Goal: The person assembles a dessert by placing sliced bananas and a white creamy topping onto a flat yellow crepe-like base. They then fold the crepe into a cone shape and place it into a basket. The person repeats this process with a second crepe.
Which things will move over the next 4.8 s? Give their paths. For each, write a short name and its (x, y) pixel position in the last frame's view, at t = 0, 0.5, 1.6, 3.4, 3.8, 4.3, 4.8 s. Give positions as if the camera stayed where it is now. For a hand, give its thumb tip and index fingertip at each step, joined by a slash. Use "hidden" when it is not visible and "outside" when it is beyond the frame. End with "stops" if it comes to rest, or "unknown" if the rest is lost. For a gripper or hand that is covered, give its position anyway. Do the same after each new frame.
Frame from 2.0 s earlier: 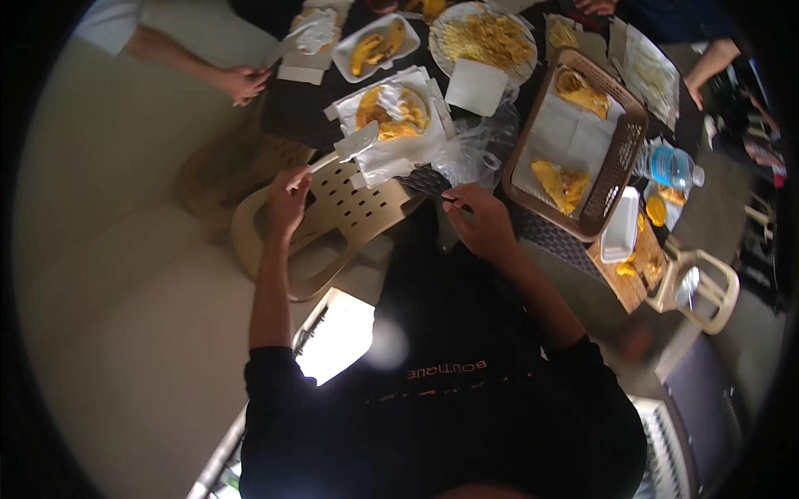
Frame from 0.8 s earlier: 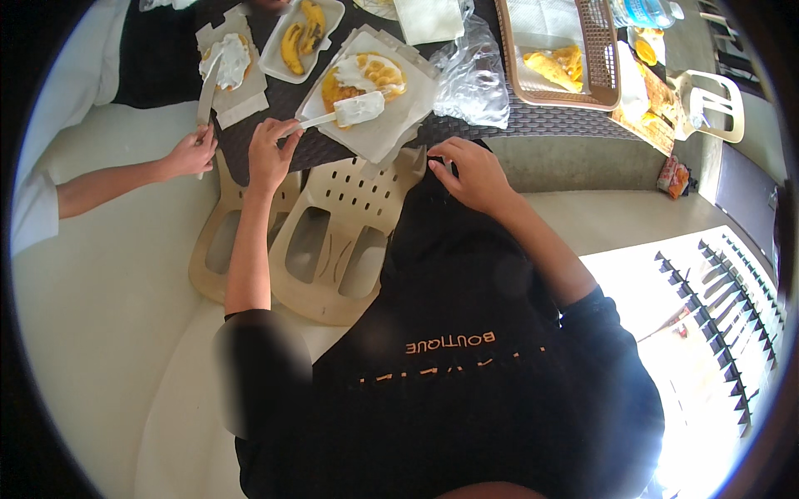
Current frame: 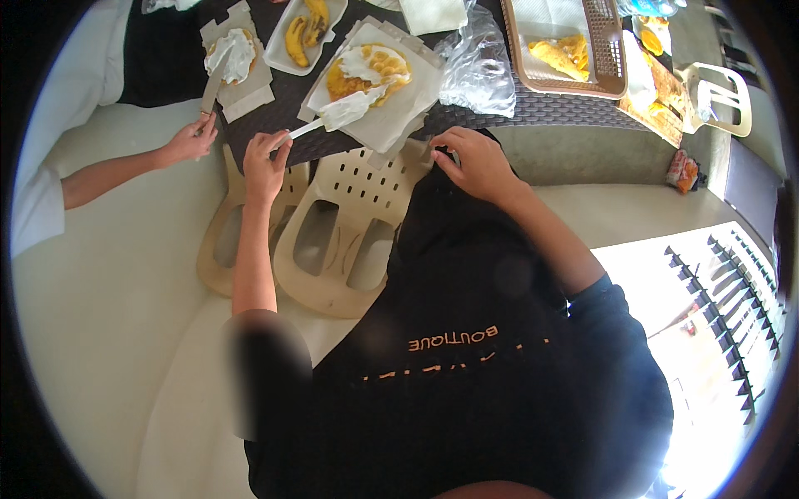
white spatula: (325, 120) (304, 134) (384, 77) (691, 121) (695, 106) hidden hidden
left hand: (289, 141)/(286, 130) (272, 163)/(268, 156) (377, 121)/(392, 130) (695, 129)/(687, 126) (702, 133)/(695, 127) (642, 145)/(638, 131) (412, 140)/(408, 131)
right hand: (436, 155)/(436, 147) (436, 154)/(435, 146) (410, 127)/(409, 115) (688, 120)/(684, 118) (681, 113)/(674, 112) (697, 81)/(691, 75) (570, 80)/(558, 62)

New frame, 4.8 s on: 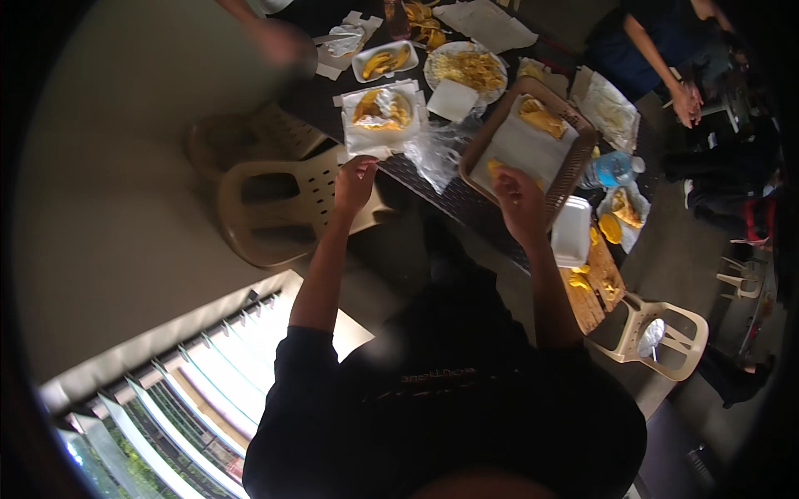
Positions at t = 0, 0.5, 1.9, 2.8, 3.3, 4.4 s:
yellow crepe with banana and cream: (382, 110) (388, 118) (384, 120) (388, 122) stops
left hand: (373, 164)/(376, 160) (365, 109)/(368, 102) (365, 124)/(369, 118) (367, 126)/(371, 119) (366, 134)/(373, 124) (366, 145)/(379, 132)
right hand: (494, 182)/(495, 168) (418, 104)/(418, 103) (400, 97)/(402, 108) (374, 162)/(381, 151) (370, 163)/(380, 149) (378, 146)/(382, 133)

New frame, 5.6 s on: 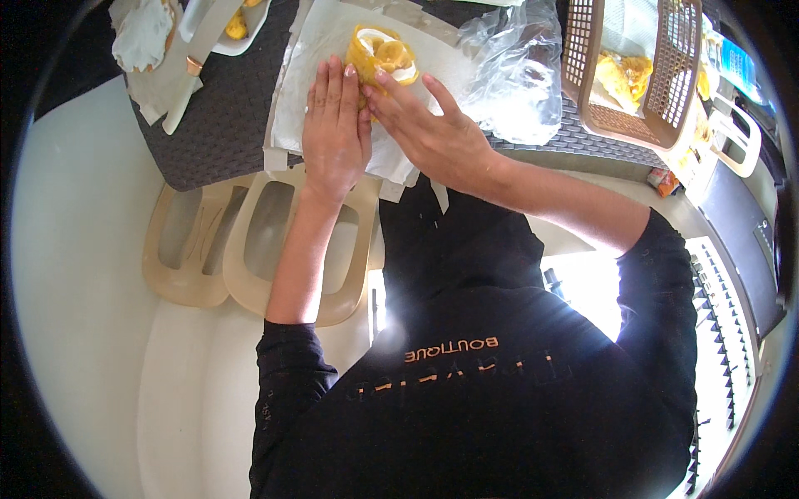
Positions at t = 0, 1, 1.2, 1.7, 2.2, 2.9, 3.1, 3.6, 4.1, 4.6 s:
yellow crepe with banana and cream: (378, 67) (378, 66) (375, 69) (365, 71) (359, 77) stops
left hand: (361, 105)/(347, 66) (380, 122)/(354, 79) (377, 122)/(356, 78) (371, 124)/(347, 80) (361, 146)/(328, 103) (343, 158)/(313, 123) (346, 157)/(317, 123) (314, 75)/(304, 57) (341, 63)/(340, 51) (348, 66)/(345, 50)
right hand: (405, 128)/(376, 99) (404, 140)/(378, 106) (406, 190)/(385, 146) (394, 183)/(387, 135) (404, 177)/(396, 135) (412, 171)/(403, 135) (406, 172)/(398, 138) (359, 118)/(365, 103) (362, 89)/(372, 81) (355, 87)/(369, 80)

